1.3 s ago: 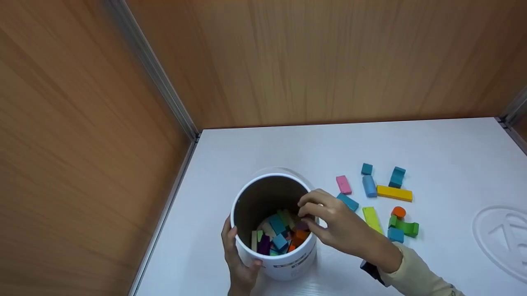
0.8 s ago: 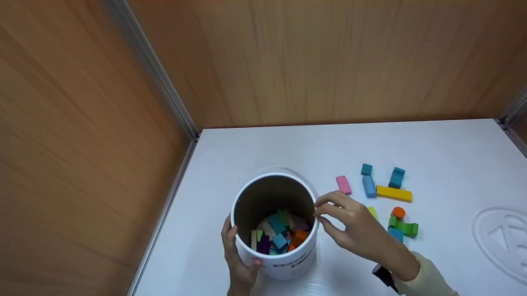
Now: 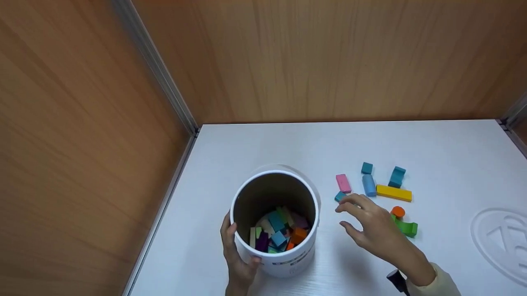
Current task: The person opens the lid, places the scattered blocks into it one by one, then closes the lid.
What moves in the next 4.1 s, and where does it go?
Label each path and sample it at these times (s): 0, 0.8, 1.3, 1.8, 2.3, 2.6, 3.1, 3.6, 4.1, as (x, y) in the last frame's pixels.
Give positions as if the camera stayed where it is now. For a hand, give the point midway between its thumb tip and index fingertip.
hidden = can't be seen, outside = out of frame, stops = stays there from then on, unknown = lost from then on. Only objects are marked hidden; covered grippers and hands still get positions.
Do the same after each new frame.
right hand: (334, 220) (349, 224) (356, 226) (359, 228) (360, 229) (361, 227) (363, 226) (363, 225) (366, 221)

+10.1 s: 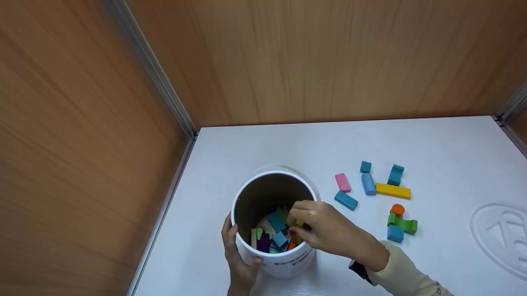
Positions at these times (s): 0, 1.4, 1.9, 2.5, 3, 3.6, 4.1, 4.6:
long lime-yellow block: (298, 226) (279, 249) stops
right hand: (286, 230) (290, 227) (303, 225) (321, 222) (334, 222) (340, 223) (346, 224) (352, 224)

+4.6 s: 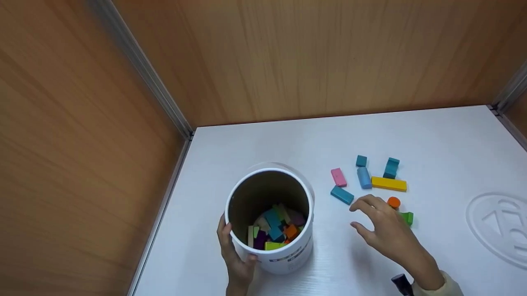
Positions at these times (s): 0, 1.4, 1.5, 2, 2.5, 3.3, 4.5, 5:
chunky teal-blue block: (391, 226) (391, 226) (391, 226) (391, 226) (390, 230) (393, 234) (394, 222) (390, 212)
right hand: (347, 219) (377, 224) (380, 224) (381, 228) (384, 232) (385, 236) (384, 224) (382, 212)

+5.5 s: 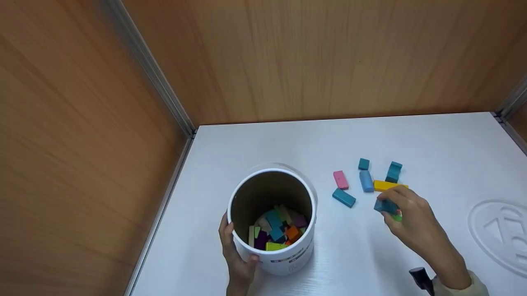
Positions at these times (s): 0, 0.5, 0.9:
chunky teal-blue block: (386, 206) (372, 196) (364, 195)
right hand: (376, 208) (365, 198) (357, 197)

